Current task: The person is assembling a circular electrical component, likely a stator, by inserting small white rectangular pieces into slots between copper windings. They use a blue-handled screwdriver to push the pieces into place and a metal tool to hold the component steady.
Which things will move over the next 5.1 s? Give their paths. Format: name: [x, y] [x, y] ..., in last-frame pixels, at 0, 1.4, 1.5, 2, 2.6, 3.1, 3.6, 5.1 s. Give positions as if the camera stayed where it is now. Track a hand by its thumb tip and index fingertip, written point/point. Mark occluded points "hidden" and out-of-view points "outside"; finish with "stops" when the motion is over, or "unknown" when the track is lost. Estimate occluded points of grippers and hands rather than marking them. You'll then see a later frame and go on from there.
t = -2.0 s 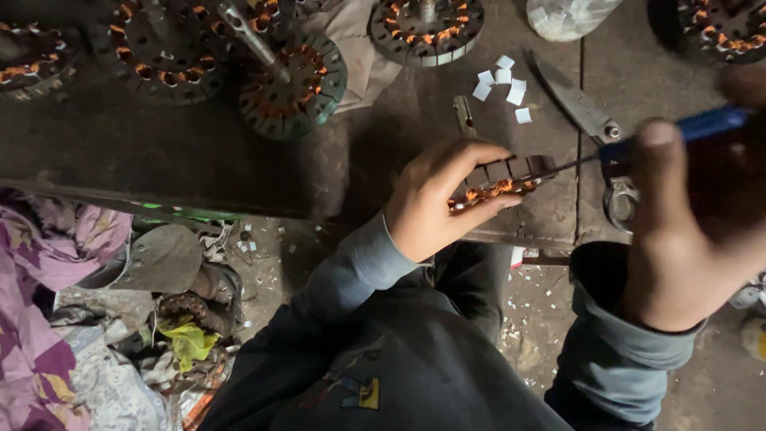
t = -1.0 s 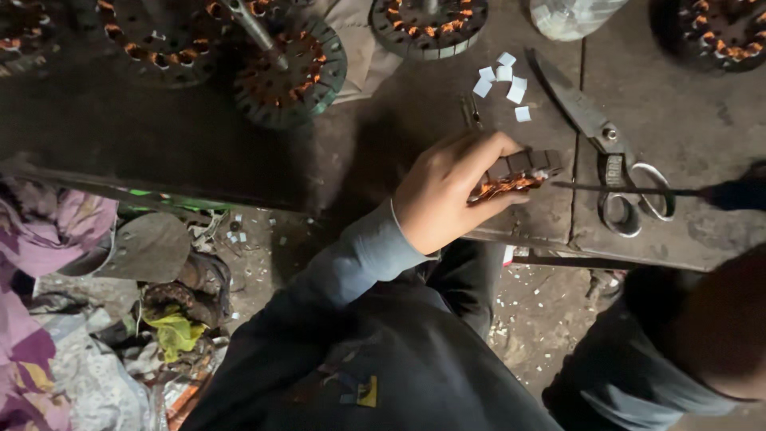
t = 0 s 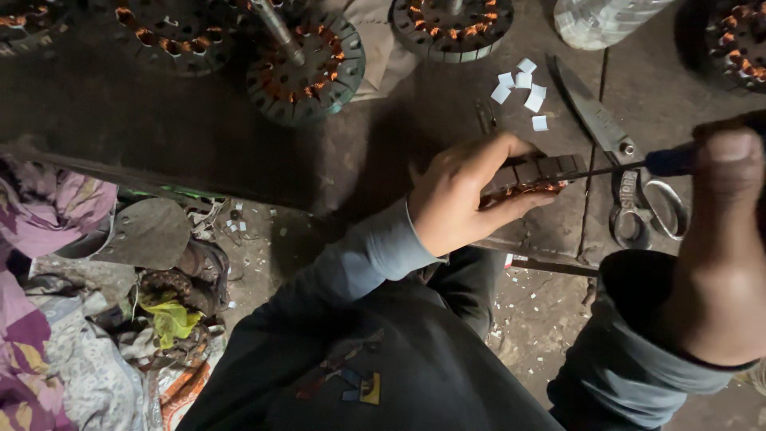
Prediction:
copper-wound stator with metal shaft: [531, 178] [533, 197] [537, 195] [532, 200] [530, 193] [530, 195] [519, 190] [522, 191]
blue-handled screwdriver: [661, 163] [673, 210] [664, 207] [625, 191] [586, 175] stops
small white rectangular piece: [540, 123] [540, 123] [540, 123] [540, 123] [547, 165] [554, 209] hidden [556, 200]
left hand: [546, 199]/[527, 163] [548, 224]/[527, 178] [548, 213]/[531, 179] [536, 219]/[523, 183] [538, 215]/[522, 176] [536, 223]/[519, 174] [532, 221]/[512, 175] [524, 224]/[525, 170]
right hand: [716, 191]/[710, 167] [687, 218]/[703, 221] [650, 212]/[660, 214] [585, 148]/[579, 131] [630, 149]/[646, 140] [580, 222]/[585, 210] [564, 222]/[566, 211] [566, 209]/[587, 210]

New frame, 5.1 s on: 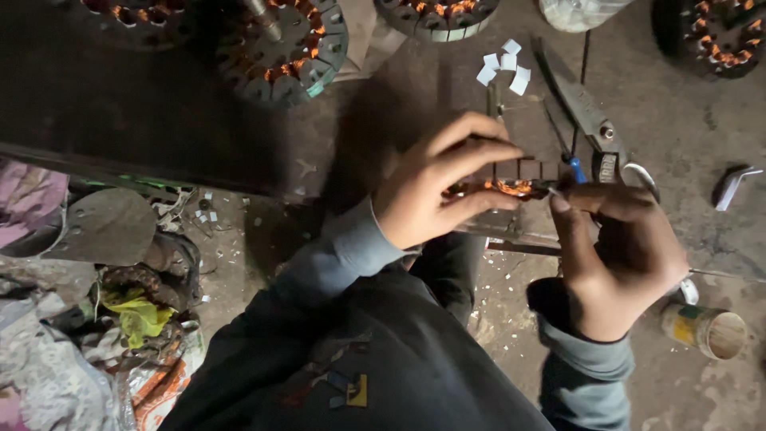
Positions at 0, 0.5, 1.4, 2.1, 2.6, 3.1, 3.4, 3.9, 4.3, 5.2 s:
copper-wound stator with metal shaft: [512, 177] [521, 168] [505, 166] [502, 164] [510, 166] [513, 184] [514, 216] [514, 216] [523, 175] [534, 168]
small white rectangular piece: [552, 192] [536, 184] [518, 188] hidden hidden [519, 196] [527, 193] [541, 188] [551, 185] hidden
left hand: [511, 212]/[517, 155] [495, 190]/[503, 181] [475, 186]/[504, 181] [476, 185]/[498, 180] [470, 184]/[472, 179] [507, 206]/[507, 158] [495, 230]/[509, 193] [484, 229]/[504, 178] [516, 195]/[520, 144] [526, 169]/[533, 107]
right hand: [557, 198]/[578, 200] [553, 201]/[560, 195] [541, 198]/[544, 197] [536, 196]/[530, 184] [527, 192]/[523, 181] [509, 216]/[550, 155] [505, 242]/[559, 205] [497, 248]/[577, 200] [541, 190]/[579, 158] [582, 186]/[634, 138]

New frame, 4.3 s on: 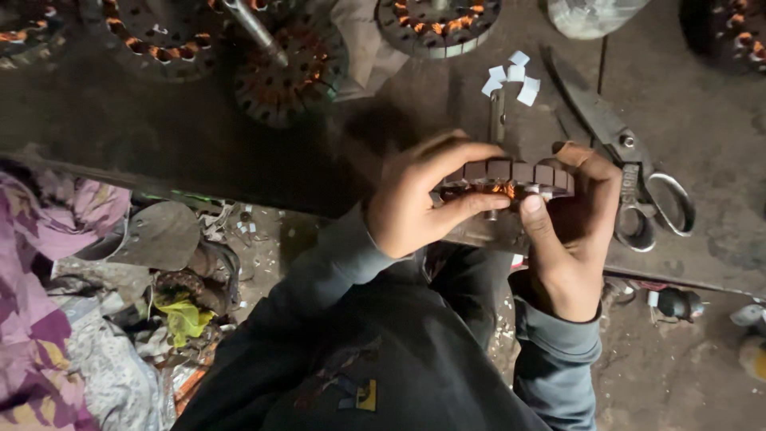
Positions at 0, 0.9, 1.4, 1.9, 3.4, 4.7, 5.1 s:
copper-wound stator with metal shaft: [506, 182] [520, 175] [513, 175] [516, 175] [531, 211] stops
blue-handled screwdriver: [566, 134] [566, 134] [566, 134] [566, 134] [679, 211] [724, 232] [697, 220]
left hand: [500, 202]/[496, 153] [510, 176]/[507, 117] [503, 175]/[504, 123] [503, 175]/[505, 119] [530, 236]/[542, 180] [530, 229]/[525, 194] [531, 229]/[537, 190]
right hand: [527, 195]/[565, 161] [573, 188]/[621, 136] [648, 196]/[641, 198] [697, 246]/[658, 229] [713, 231]/outside [762, 253]/outside [623, 229]/[699, 189]

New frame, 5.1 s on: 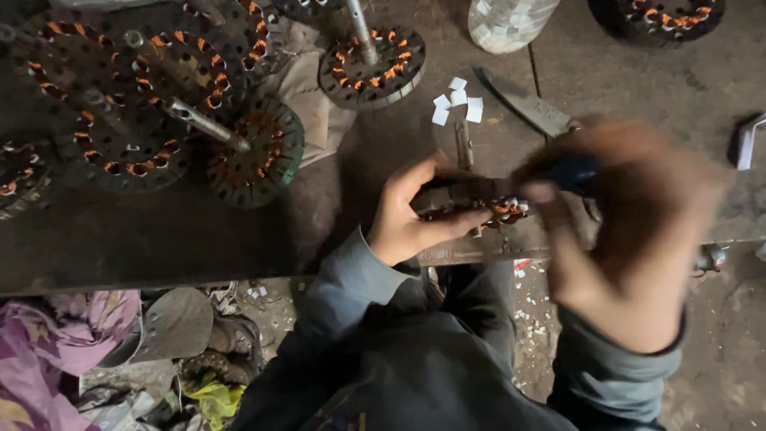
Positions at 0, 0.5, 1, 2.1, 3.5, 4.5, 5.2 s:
copper-wound stator with metal shaft: [474, 201] [474, 217] [453, 221] [463, 202] [455, 199] [443, 209] [458, 208]
blue-handled screwdriver: [567, 172] [687, 205] [552, 148] [491, 157] stops
small white rectangular piece: [440, 116] [440, 116] [440, 116] [541, 175] [464, 210] [474, 203] [470, 215]
left hand: [480, 219]/[471, 184] [475, 238]/[459, 205] [442, 245]/[411, 224] [465, 224]/[446, 183] [460, 219]/[442, 181] [458, 230]/[449, 188] [466, 227]/[446, 183]
right hand: [527, 197]/[557, 147] [667, 205]/[670, 180] [558, 224]/[551, 190] [545, 184]/[563, 169] [486, 222]/[477, 209] [478, 221]/[465, 211] [469, 239]/[497, 181]

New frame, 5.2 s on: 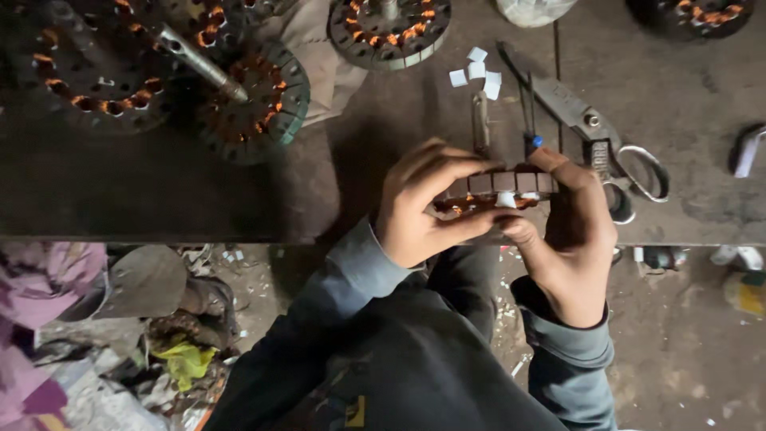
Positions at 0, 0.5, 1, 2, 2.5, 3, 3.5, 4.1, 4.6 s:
copper-wound stator with metal shaft: [496, 192] [499, 237] [501, 238] [510, 240] [498, 245] [501, 241] [507, 240] [512, 233] [508, 239]
left hand: [500, 213]/[490, 163] [490, 261]/[495, 218] [488, 265]/[490, 231] [490, 273]/[513, 235] [482, 277]/[500, 219] [487, 272]/[503, 221] [489, 268]/[514, 215] [491, 260]/[510, 217] [488, 267]/[509, 209]
right hand: [504, 229]/[543, 166] [498, 260]/[557, 238] [489, 268]/[554, 228] [498, 272]/[556, 229] [496, 275]/[554, 231] [500, 271]/[549, 224] [502, 265]/[548, 220] [504, 264]/[548, 215] [512, 265]/[552, 212]

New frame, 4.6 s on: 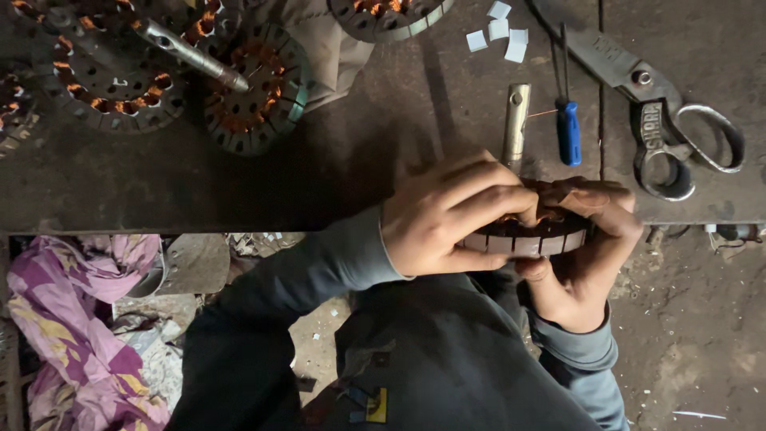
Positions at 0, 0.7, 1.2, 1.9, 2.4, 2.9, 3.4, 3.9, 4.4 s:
copper-wound stator with metal shaft: [527, 230] [524, 229] [520, 234] [522, 227] [521, 218] [503, 142] [509, 139] [500, 136] [486, 139]
small white rectangular piece: hidden hidden hidden hidden hidden [553, 139] [535, 122] hidden hidden
left hand: [505, 259]/[526, 197] [511, 261]/[535, 213] [507, 269]/[523, 210] [509, 259]/[526, 203] [507, 247]/[510, 188] [500, 160]/[478, 110] [486, 140]/[474, 115] [480, 130]/[473, 114] [469, 120]/[459, 106]
right hand: [526, 262]/[583, 197] [521, 263]/[580, 204] [511, 270]/[576, 207] [519, 268]/[579, 205] [523, 261]/[588, 201] [535, 158]/[592, 101] [531, 143]/[593, 111] [528, 135]/[538, 131] [566, 112]/[574, 86]

